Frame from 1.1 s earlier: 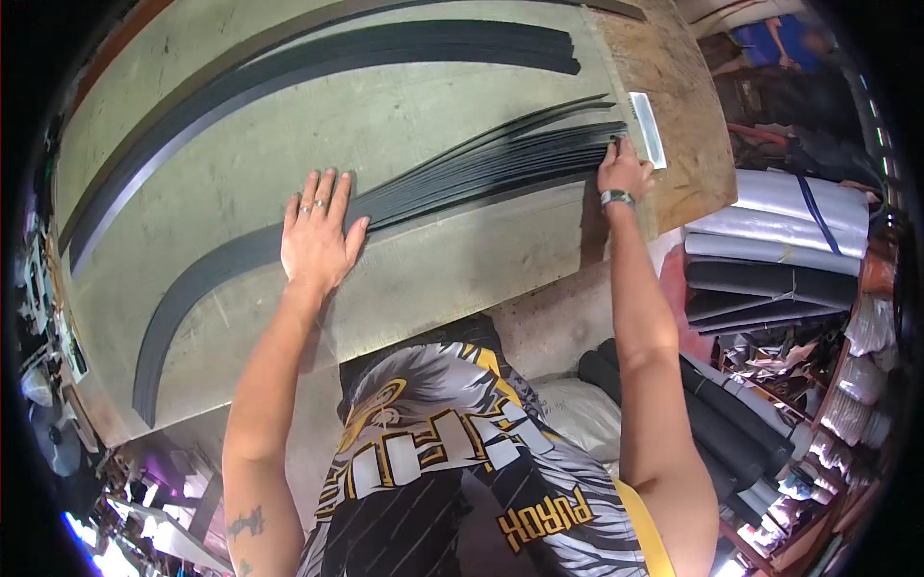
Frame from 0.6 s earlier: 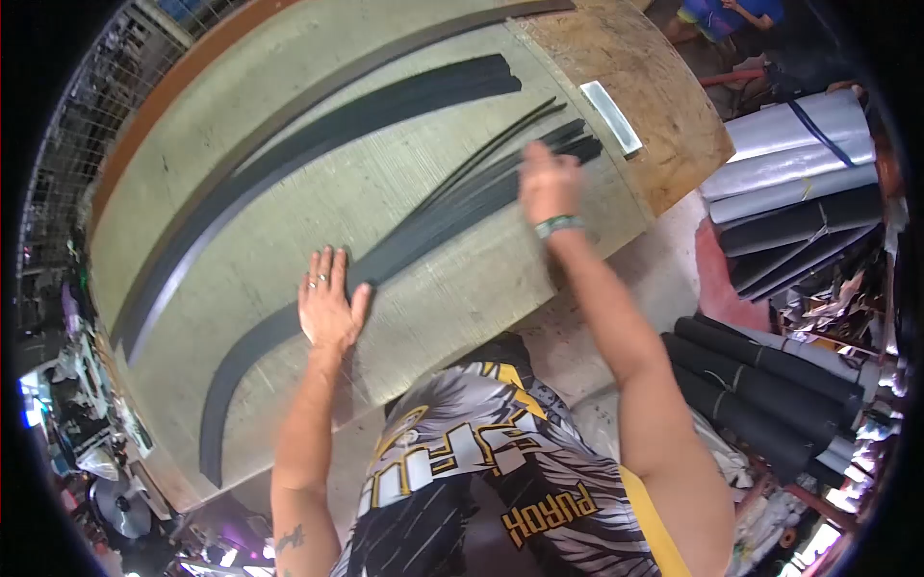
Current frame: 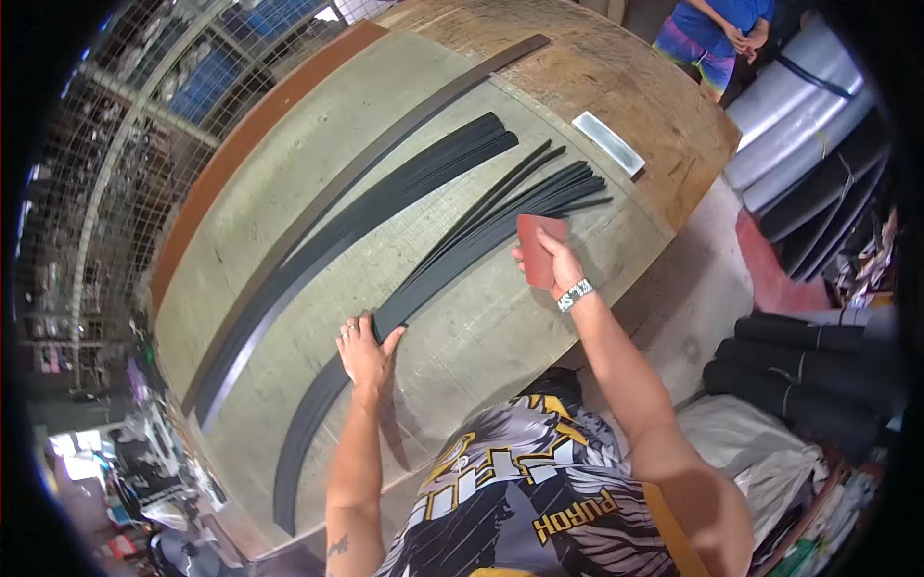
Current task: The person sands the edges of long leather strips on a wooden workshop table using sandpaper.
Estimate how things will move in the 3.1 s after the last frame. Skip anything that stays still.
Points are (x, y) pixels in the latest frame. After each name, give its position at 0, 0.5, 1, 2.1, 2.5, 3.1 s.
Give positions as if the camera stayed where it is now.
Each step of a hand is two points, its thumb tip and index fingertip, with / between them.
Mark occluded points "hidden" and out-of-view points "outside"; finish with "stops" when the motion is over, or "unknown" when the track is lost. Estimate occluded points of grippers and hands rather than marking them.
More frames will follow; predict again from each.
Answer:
bundle of long black leather strips: (396, 307) (392, 312) (394, 312) (370, 335) stops
red sandpaper sheet: (540, 248) (471, 320) stops
left hand: (405, 331)/(367, 314) (401, 329)/(366, 314) (403, 328)/(367, 314) (431, 337)/(391, 311) stops
right hand: (540, 225)/(525, 231) (462, 235)/(465, 209) (531, 258)/(523, 221) stops

